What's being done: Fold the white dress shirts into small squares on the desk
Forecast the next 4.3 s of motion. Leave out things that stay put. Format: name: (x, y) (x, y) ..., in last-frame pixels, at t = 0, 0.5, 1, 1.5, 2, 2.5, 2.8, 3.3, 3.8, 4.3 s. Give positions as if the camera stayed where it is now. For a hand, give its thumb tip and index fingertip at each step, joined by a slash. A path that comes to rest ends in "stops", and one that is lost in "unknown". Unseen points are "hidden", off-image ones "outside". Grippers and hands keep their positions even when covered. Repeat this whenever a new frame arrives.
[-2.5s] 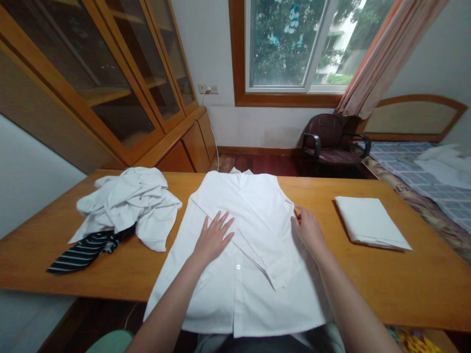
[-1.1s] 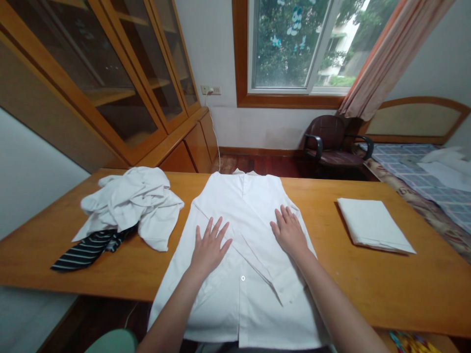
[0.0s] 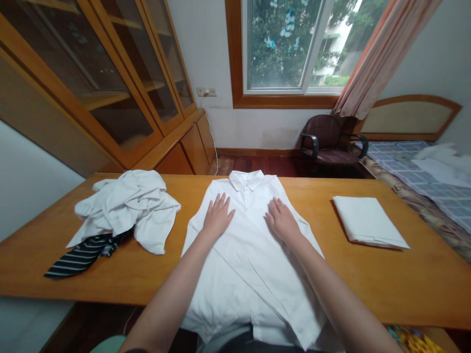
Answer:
white dress shirt: (249, 253) (250, 253) (247, 251) (250, 250) (249, 248) (249, 248) (249, 247) (254, 243) (259, 246) (256, 240)
left hand: (232, 211)/(229, 199) (224, 207)/(219, 196) (224, 207)/(220, 197) (231, 200)/(230, 193) (234, 189)/(230, 181) (234, 189)/(229, 181) (234, 189)/(229, 181) (230, 187)/(224, 179) (215, 188)/(207, 181) (215, 210)/(208, 202)
right hand: (268, 214)/(270, 203) (290, 212)/(291, 202) (258, 204)/(261, 193) (269, 197)/(272, 188) (268, 195)/(270, 187) (264, 188)/(268, 180) (271, 192)/(270, 184) (267, 251)/(273, 228) (271, 222)/(270, 207) (268, 207)/(267, 195)

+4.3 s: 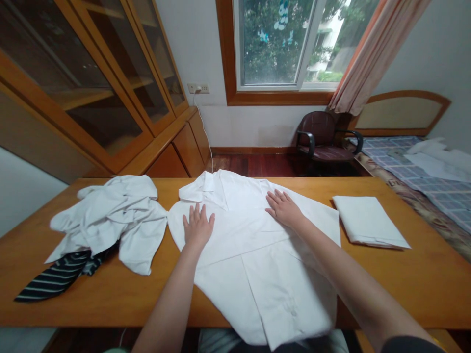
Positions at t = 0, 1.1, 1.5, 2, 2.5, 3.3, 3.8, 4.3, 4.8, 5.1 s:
left hand: (211, 214)/(203, 206) (231, 261)/(227, 243) (238, 214)/(235, 201) (233, 215)/(230, 202) (231, 213)/(232, 203) (235, 204)/(232, 193) (235, 204)/(232, 193) (234, 203)/(232, 192) (233, 201)/(231, 191) (231, 202)/(234, 196)
right hand: (267, 209)/(265, 197) (279, 209)/(275, 200) (267, 215)/(267, 202) (290, 204)/(289, 195) (246, 208)/(244, 198) (276, 186)/(280, 179) (275, 193)/(278, 185) (294, 197)/(297, 190) (305, 220)/(307, 208) (314, 220)/(316, 209)

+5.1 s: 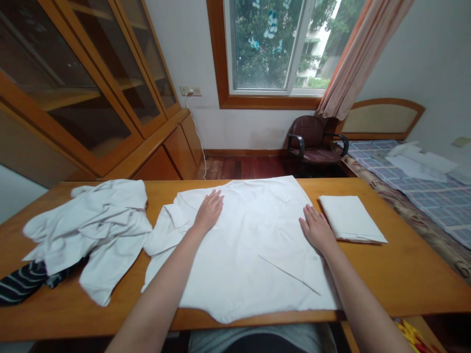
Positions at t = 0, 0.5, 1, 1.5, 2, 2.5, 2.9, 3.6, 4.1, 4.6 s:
white dress shirt: (247, 245) (250, 244) (251, 241) (252, 241) (255, 241) (266, 241) stops
left hand: (222, 204)/(225, 198) (226, 231)/(226, 217) (188, 228)/(188, 218) (165, 247)/(147, 236) (166, 241)/(158, 221) (212, 265)/(230, 246) (209, 278)/(230, 265) (219, 190)/(221, 184) (225, 191)/(224, 186) (218, 187)/(217, 187)
right hand: (302, 220)/(304, 209) (267, 223)/(267, 211) (269, 223)/(266, 213) (270, 222)/(266, 214) (270, 222)/(266, 215) (271, 222)/(266, 214) (254, 222)/(251, 214) (238, 237)/(240, 219) (218, 292)/(213, 281) (225, 288)/(230, 287)

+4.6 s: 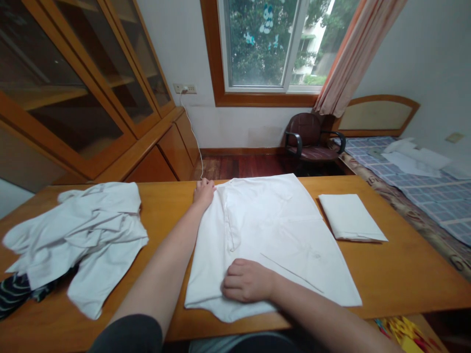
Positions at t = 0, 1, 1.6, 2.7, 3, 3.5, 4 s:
white dress shirt: (265, 243) (266, 243) (266, 243) (261, 245) (249, 242) (238, 241) (242, 242)
left hand: (216, 188)/(215, 188) (233, 194)/(233, 186) (231, 206)/(233, 194) (238, 241)/(237, 220) (222, 235)/(224, 219) (171, 246)/(159, 232) (173, 245)/(178, 224)
right hand: (225, 294)/(230, 292) (230, 303)/(237, 300) (231, 255)/(226, 237) (290, 226)/(286, 215) (291, 231)/(286, 222) (284, 234)/(279, 224) (285, 234)/(279, 224)

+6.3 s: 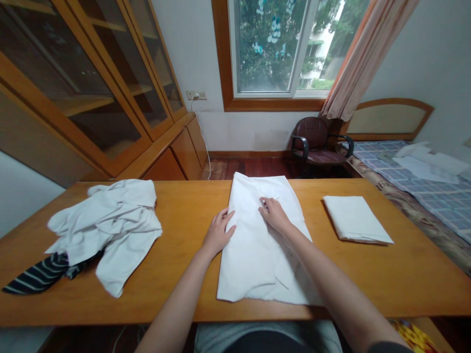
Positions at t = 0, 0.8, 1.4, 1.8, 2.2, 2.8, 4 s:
white dress shirt: (263, 238) (255, 239) (237, 242) (234, 244) (261, 245) (258, 243) (251, 229)
left hand: (233, 225)/(235, 212) (222, 226)/(216, 213) (202, 229)/(200, 218) (211, 219)/(217, 205) (272, 232)/(275, 221) (248, 229)/(249, 219) (226, 220)/(227, 209)
right hand: (261, 208)/(260, 199) (275, 233)/(270, 222) (274, 236)/(268, 226) (269, 239)/(262, 228) (279, 229)/(273, 221) (274, 232)/(273, 216) (277, 225)/(271, 217)

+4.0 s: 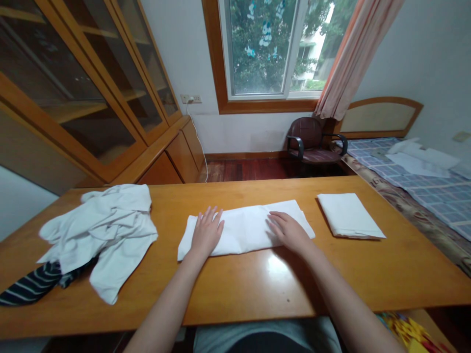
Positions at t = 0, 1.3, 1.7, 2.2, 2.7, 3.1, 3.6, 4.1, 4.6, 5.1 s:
left hand: (222, 222)/(222, 211) (193, 217)/(191, 220) (190, 213)/(188, 218) (192, 216)/(187, 212) (204, 215)/(205, 207) (229, 219)/(228, 207) (200, 214)/(198, 205) (217, 212)/(218, 203) (227, 215)/(226, 204) (216, 214)/(214, 204)
right hand: (272, 225)/(267, 217) (296, 203)/(297, 199) (299, 205)/(301, 200) (300, 204)/(300, 200) (294, 204)/(295, 197) (260, 219)/(263, 207) (290, 212)/(294, 203) (285, 211)/(284, 201) (281, 213)/(284, 203) (291, 212)/(292, 204)

